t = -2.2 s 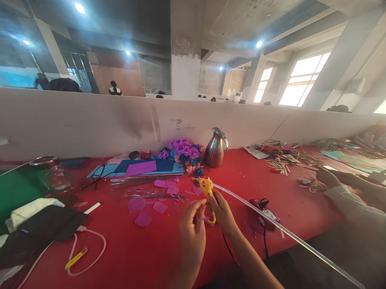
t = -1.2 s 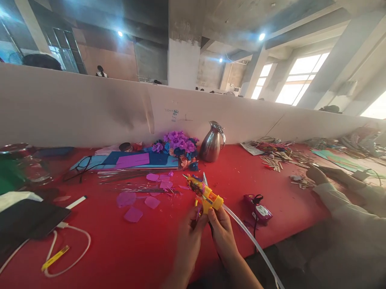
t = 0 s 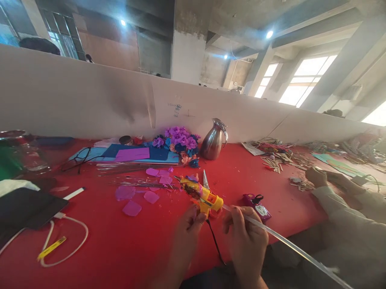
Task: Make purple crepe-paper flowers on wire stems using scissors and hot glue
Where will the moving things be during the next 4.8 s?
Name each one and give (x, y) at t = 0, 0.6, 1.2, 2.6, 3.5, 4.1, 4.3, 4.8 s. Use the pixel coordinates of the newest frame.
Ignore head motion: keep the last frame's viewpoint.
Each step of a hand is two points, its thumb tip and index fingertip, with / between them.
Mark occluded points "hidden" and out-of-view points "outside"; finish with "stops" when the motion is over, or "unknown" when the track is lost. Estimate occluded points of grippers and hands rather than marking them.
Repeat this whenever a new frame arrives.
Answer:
yellow hot glue gun: (206, 197) (208, 199) (207, 200) (202, 198) (199, 196) (187, 191) (182, 198) (176, 200)
long translucent glue stick: (283, 240) (279, 238) (284, 236) (282, 224) (250, 223) (229, 206) (227, 201) (223, 198)
left hand: (205, 212)/(209, 216) (206, 214)/(209, 219) (205, 215)/(209, 218) (207, 214)/(210, 208) (202, 211)/(208, 210) (135, 203)/(147, 200) (144, 194)/(150, 195) (136, 205)/(152, 202)
right hand: (234, 207)/(231, 217) (235, 208)/(229, 214) (234, 207)/(230, 214) (225, 199)/(225, 211) (191, 208)/(191, 201) (179, 199)/(186, 212) (174, 206)/(182, 216) (171, 208)/(176, 218)

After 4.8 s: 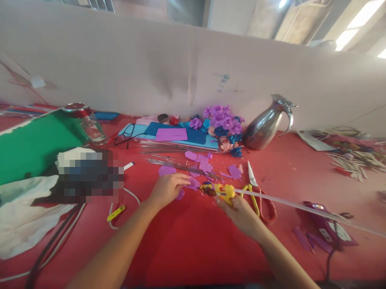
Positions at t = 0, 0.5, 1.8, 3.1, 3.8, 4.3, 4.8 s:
yellow hot glue gun: (221, 191) (218, 190) (220, 188) (241, 175) (254, 161) (258, 167) (258, 167)
long translucent glue stick: (299, 206) (297, 204) (294, 204) (314, 190) (296, 164) (294, 175) (294, 175)
left hand: (177, 185)/(192, 185) (176, 187)/(193, 187) (179, 189)/(193, 189) (179, 189)/(193, 189) (178, 187)/(192, 186) (182, 180)/(191, 182) (174, 169)/(178, 169)
right hand: (217, 199)/(222, 210) (215, 199)/(214, 201) (216, 195)/(210, 193) (234, 182)/(236, 192) (251, 165)/(251, 165) (224, 179)/(219, 179) (191, 177)/(189, 178)

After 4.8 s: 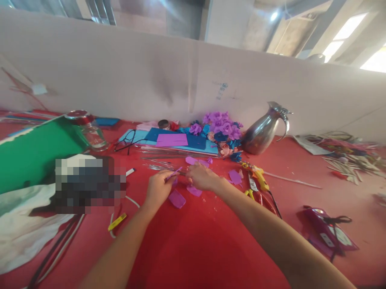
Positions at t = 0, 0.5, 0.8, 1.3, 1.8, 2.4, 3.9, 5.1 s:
purple crepe-paper petal: (194, 191) (208, 177) (214, 170) (212, 171) (220, 169) (220, 167) (220, 171) (223, 172)
thin wire stem: (183, 172) (202, 172) (208, 175) (208, 178) (209, 176) (213, 178) (213, 176) (217, 187)
left hand: (176, 175)/(180, 174) (201, 169)/(198, 169) (211, 175)/(209, 175) (205, 176)/(203, 177) (205, 168)/(203, 172) (211, 173)/(208, 176) (210, 175)/(210, 178) (219, 182)/(218, 183)
right hand: (193, 182)/(191, 184) (213, 177)/(215, 176) (214, 178)/(215, 178) (219, 173)/(216, 172) (224, 167)/(221, 170) (225, 167)/(223, 169) (222, 170)/(220, 171) (222, 173)/(221, 176)

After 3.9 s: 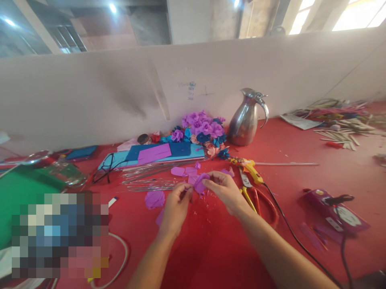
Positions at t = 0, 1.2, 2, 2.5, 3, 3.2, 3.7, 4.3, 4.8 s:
purple crepe-paper petal: (200, 183) (202, 185) (189, 178) (190, 178) (185, 177) (185, 177) (178, 174) stops
thin wire stem: (195, 189) (200, 202) (189, 192) (193, 191) (187, 191) stops
left hand: (193, 188)/(195, 191) (202, 195)/(202, 195) (187, 186)/(187, 186) (189, 186)/(189, 186) (183, 184)/(183, 185) (185, 185)/(186, 185) (179, 184)/(178, 183) (183, 184)/(182, 185) (182, 186)/(182, 190)
right hand: (203, 181)/(202, 182) (202, 185)/(203, 188) (190, 197)/(188, 199) (198, 183)/(200, 188) (192, 199)/(188, 200) (192, 198)/(187, 200) (219, 173)/(218, 178) (195, 195)/(188, 196) (190, 197)/(187, 204)

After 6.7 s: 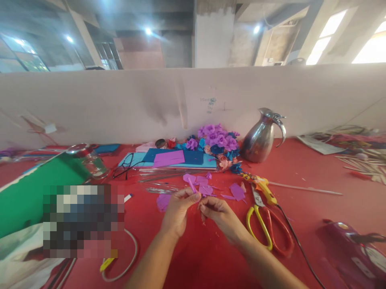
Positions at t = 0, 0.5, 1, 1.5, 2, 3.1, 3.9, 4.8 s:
purple crepe-paper petal: (192, 185) (197, 188) (198, 189) (196, 189) (197, 185) (189, 182) (158, 168) (167, 178)
thin wire stem: (200, 203) (202, 201) (204, 200) (202, 201) (202, 200) (199, 197) (158, 185) (167, 191)
purple crepe-paper petal: hidden hidden hidden hidden hidden hidden (175, 226) (190, 216)
left hand: (201, 196)/(194, 201) (204, 196)/(204, 196) (204, 197)/(201, 197) (203, 196)/(197, 199) (204, 196)/(201, 195) (197, 191)/(194, 192) (164, 176)/(164, 179) (181, 186)/(179, 186)
right hand: (199, 206)/(201, 213) (206, 208)/(203, 211) (210, 197)/(206, 195) (205, 203)/(198, 202) (202, 204)/(198, 209) (203, 201)/(199, 204) (221, 192)/(219, 194) (204, 212)/(199, 215)

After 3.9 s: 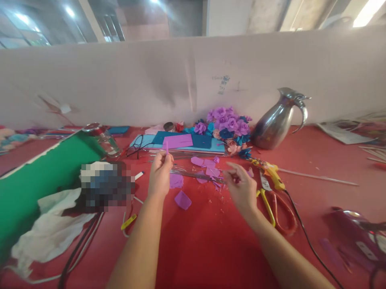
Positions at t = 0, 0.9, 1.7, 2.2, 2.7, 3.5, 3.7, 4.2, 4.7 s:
yellow hot glue gun: (271, 171) (271, 171) (271, 171) (271, 171) (271, 171) (271, 171) (271, 171) (270, 168) (266, 182)
long translucent glue stick: (317, 177) (317, 177) (317, 177) (317, 177) (317, 177) (317, 177) (317, 177) (317, 174) (333, 192)
purple crepe-paper petal: (167, 148) (175, 158) (191, 171) (192, 176) (191, 172) (191, 165) (195, 168) (197, 169) (210, 180)
thin wire stem: (166, 163) (175, 169) hidden hidden hidden hidden hidden hidden hidden
purple crepe-paper petal: (183, 200) (197, 193) (197, 189) (197, 194) (197, 191) (215, 170) (208, 177) (216, 187) (222, 204)
left hand: (173, 155)/(172, 159) (188, 165)/(187, 166) (197, 183)/(195, 184) (195, 191)/(195, 192) (192, 187)/(189, 190) (209, 174)/(207, 169) (212, 177)/(210, 175) (212, 181)/(209, 184) (219, 197)/(216, 196)
right hand: (228, 173)/(226, 175) (210, 191)/(205, 193) (209, 193)/(203, 190) (207, 193)/(201, 190) (206, 196)/(200, 197) (211, 177)/(211, 179) (209, 184)/(208, 185) (273, 172)/(274, 172) unknown

